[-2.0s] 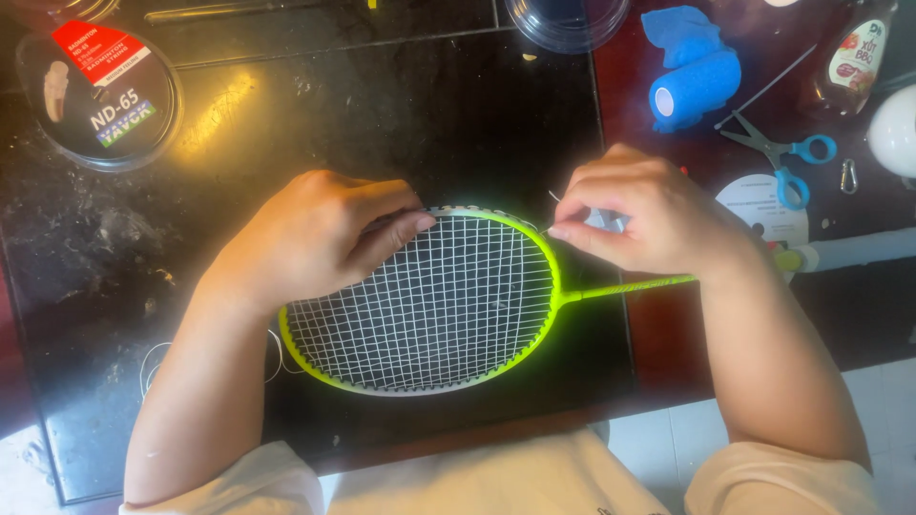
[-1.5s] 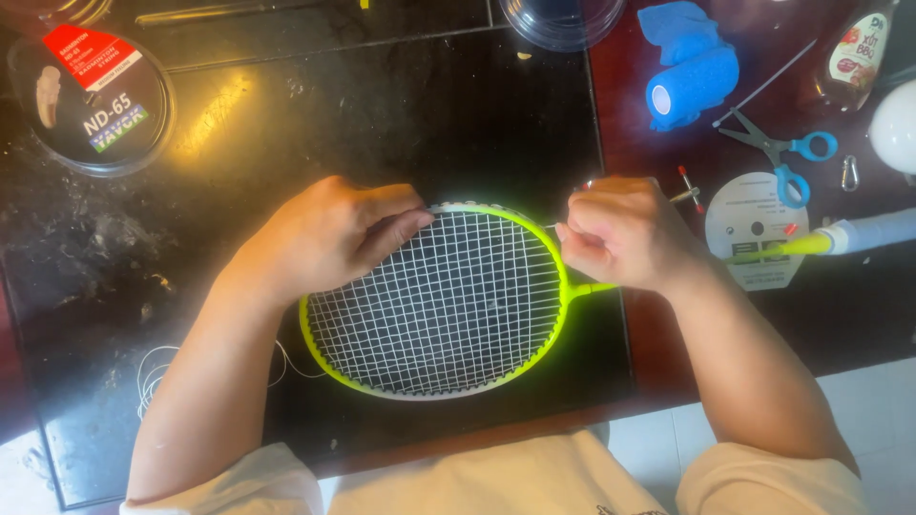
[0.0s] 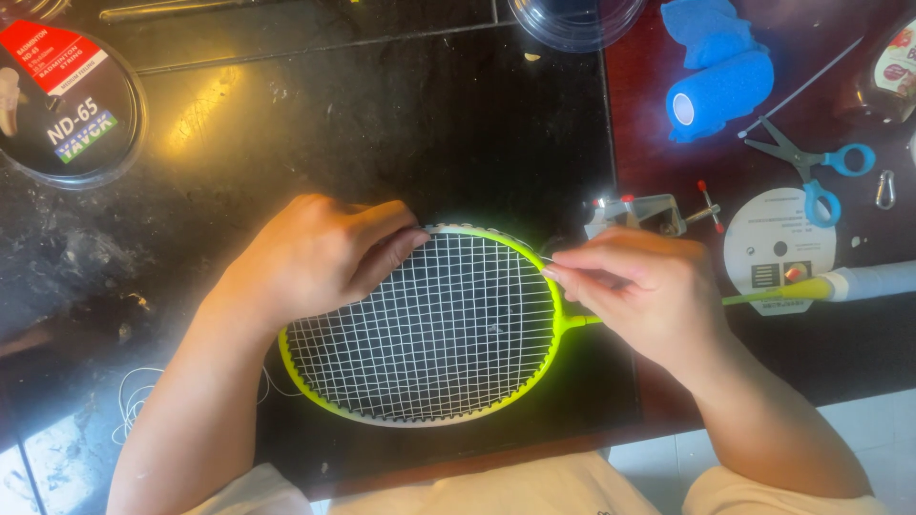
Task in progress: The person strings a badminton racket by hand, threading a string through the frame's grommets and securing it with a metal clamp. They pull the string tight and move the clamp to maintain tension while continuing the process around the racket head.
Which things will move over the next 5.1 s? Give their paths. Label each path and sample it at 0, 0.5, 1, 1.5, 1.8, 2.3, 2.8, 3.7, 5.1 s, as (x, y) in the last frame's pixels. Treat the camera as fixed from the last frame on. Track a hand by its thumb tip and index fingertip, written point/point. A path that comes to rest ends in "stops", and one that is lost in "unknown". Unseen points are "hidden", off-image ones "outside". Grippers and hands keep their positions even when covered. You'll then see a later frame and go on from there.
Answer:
right hand: (559, 274)/(558, 254) (552, 285)/(557, 262) (557, 277)/(567, 266) (548, 278)/(552, 260) (566, 275)/(564, 259) (559, 279)/(573, 272) (554, 277)/(554, 266) (551, 274)/(529, 269) (573, 249)/(563, 239)

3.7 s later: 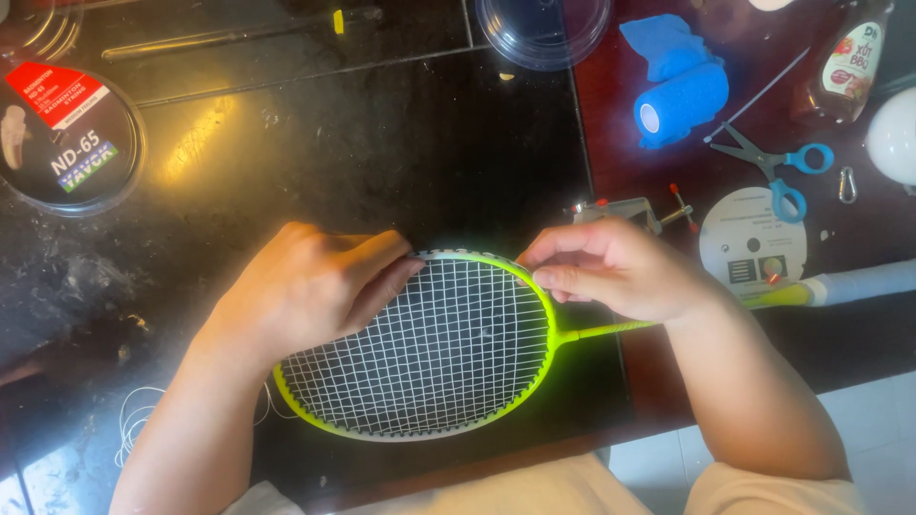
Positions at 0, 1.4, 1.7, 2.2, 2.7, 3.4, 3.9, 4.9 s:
neon yellow badminton racket: (449, 342) (454, 342) (457, 344) (464, 348) (464, 349) (465, 352) (460, 338) (457, 346)
small metal vise clamp with red-tipped handles: (618, 213) (618, 213) (618, 213) (618, 213) (618, 213) (618, 213) (587, 225) (610, 245)
white racket string: (522, 262) (535, 262) (532, 263) (533, 258) (543, 252) (558, 236) (556, 232) (530, 209)
left hand: (413, 271)/(400, 262) (414, 268)/(400, 262) (416, 267)/(402, 258) (516, 248)/(511, 240) (525, 252)/(523, 249) (531, 250)/(525, 241) (536, 235)/(532, 230) (589, 281)/(572, 177)
right hand: (541, 280)/(520, 277) (561, 255)/(551, 246) (549, 284)/(542, 266) (547, 258)/(552, 254) (569, 247)/(563, 251) (624, 264)/(640, 167) (571, 265)/(577, 189) (651, 209)/(635, 195)

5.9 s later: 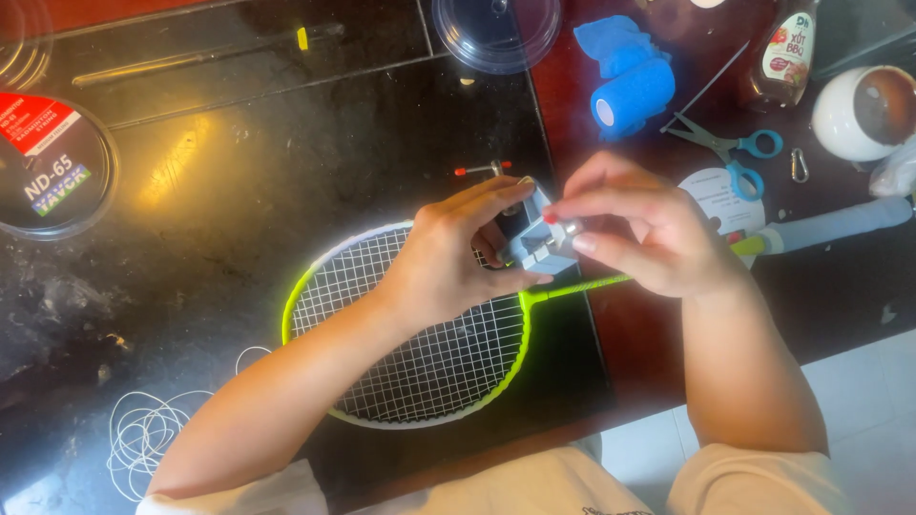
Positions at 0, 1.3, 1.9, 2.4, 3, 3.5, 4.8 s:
small metal vise clamp with red-tipped handles: (538, 236) (542, 241) (569, 208) (573, 215) (550, 206) (553, 207) (510, 199)
white racket string: hidden hidden hidden (492, 205) (493, 205) (505, 206) (514, 219)
left hand: (542, 284)/(528, 184) (539, 284)/(535, 187) (530, 234)/(504, 160) (492, 229)/(473, 223) (485, 214)/(470, 201) (488, 212)/(476, 212) (505, 227)/(483, 195)
right hand: (579, 248)/(559, 223) (600, 219)/(609, 175) (589, 197)/(587, 186) (556, 222)/(565, 211) (545, 224)/(548, 207) (542, 226)/(544, 211) (527, 207)/(546, 180)

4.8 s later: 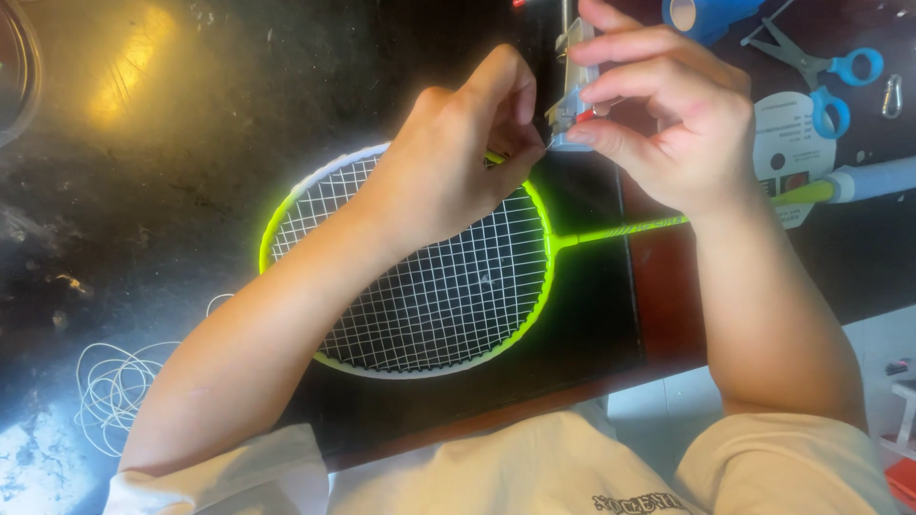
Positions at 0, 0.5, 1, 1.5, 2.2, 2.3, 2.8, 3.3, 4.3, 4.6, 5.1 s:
neon yellow badminton racket: (447, 260) (437, 253) (440, 252) (437, 268) (453, 269) (452, 264) (447, 256) (449, 247) (465, 238) (478, 243) (476, 247)
small metal vise clamp with red-tipped handles: (575, 89) (570, 88) (568, 91) (561, 100) (572, 90) (575, 90) (561, 95) (555, 86) (545, 103) stops
white racket string: (548, 143) (546, 142) (514, 122) (525, 155) (545, 145) (544, 143) hidden hidden hidden hidden hidden
left hand: (536, 153)/(516, 110) (532, 146)/(518, 95) (496, 154)/(478, 123) (508, 180)/(504, 178) (529, 166)/(510, 169) (528, 163)/(509, 166) (525, 164)/(504, 162) (520, 153)/(504, 155) (535, 148)/(522, 141) (570, 155)/(537, 128) (551, 154)/(532, 141)
right hand: (566, 128)/(591, 95) (554, 134)/(585, 94) (555, 134)/(578, 100) (557, 118)/(576, 100) (568, 89)/(589, 78) (574, 92)/(592, 81) (552, 121)/(578, 103) (545, 128)/(563, 101) (567, 153)/(563, 92) (572, 150)/(571, 91) (566, 154)/(582, 86)

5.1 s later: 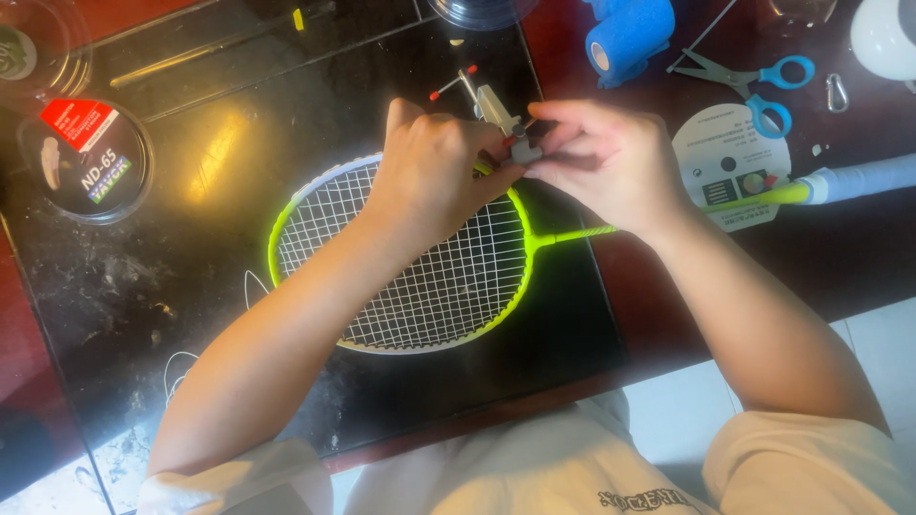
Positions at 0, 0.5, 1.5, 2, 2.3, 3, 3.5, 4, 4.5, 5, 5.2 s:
neon yellow badminton racket: (434, 253) (438, 245) (459, 268) stops
small metal vise clamp with red-tipped handles: (504, 126) (510, 124) (521, 136) (524, 130) (523, 132) (522, 137) (523, 127) (523, 128) (518, 140) stops
left hand: (515, 173)/(497, 164) (512, 168)/(500, 156) (520, 143)/(527, 121) (530, 145)/(554, 139) (539, 167)/(551, 132) (498, 135)/(530, 124) (550, 155)/(507, 110) (531, 153)/(533, 107) (518, 147)/(537, 136) (552, 163)/(549, 107) (556, 160)/(547, 93)
right hand: (534, 172)/(534, 113) (547, 169)/(561, 122) (548, 168)/(539, 120) (543, 162)/(537, 120) (540, 162)/(536, 117) (536, 162)/(539, 120) (537, 162)/(539, 129) (531, 161)/(547, 121) (536, 164)/(555, 95) (533, 163)/(536, 109) (530, 159)/(538, 110)

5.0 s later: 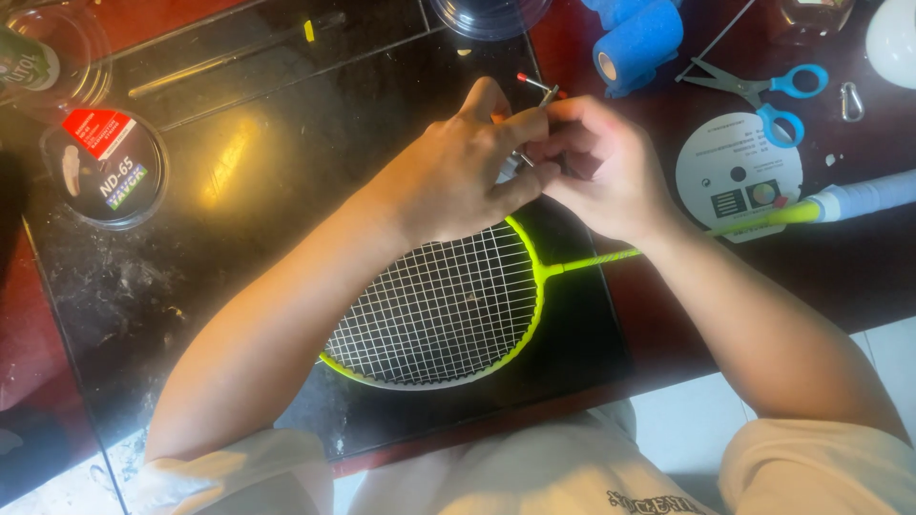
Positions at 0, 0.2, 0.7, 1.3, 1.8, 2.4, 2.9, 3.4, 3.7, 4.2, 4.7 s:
small metal vise clamp with red-tipped handles: (518, 154) (523, 150) (514, 140) (519, 150) (509, 160) (511, 165) (508, 171) (505, 173) (505, 173) (514, 181) (519, 190)
white racket string: (507, 200) (507, 200) (508, 200) (510, 197) (500, 203) (505, 203) (499, 211) (499, 211) (498, 211) (502, 214) (499, 219)
left hand: (551, 177)/(548, 122) (555, 174)/(545, 109) (523, 172)/(511, 124) (499, 158)/(523, 123) (490, 155)/(525, 140) (487, 164)/(517, 141) (489, 176)/(524, 156) (486, 175)/(523, 163) (487, 173)/(521, 161) (493, 173)/(526, 158) (505, 178)/(528, 159)
right hand: (534, 177)/(537, 123) (532, 173)/(538, 125) (534, 171)/(530, 122) (533, 170)/(536, 112) (524, 178)/(539, 128) (530, 176)/(530, 139) (523, 186)/(535, 145) (520, 184)/(534, 152) (521, 183)/(534, 151) (535, 208)/(538, 154) (525, 224)/(511, 162)

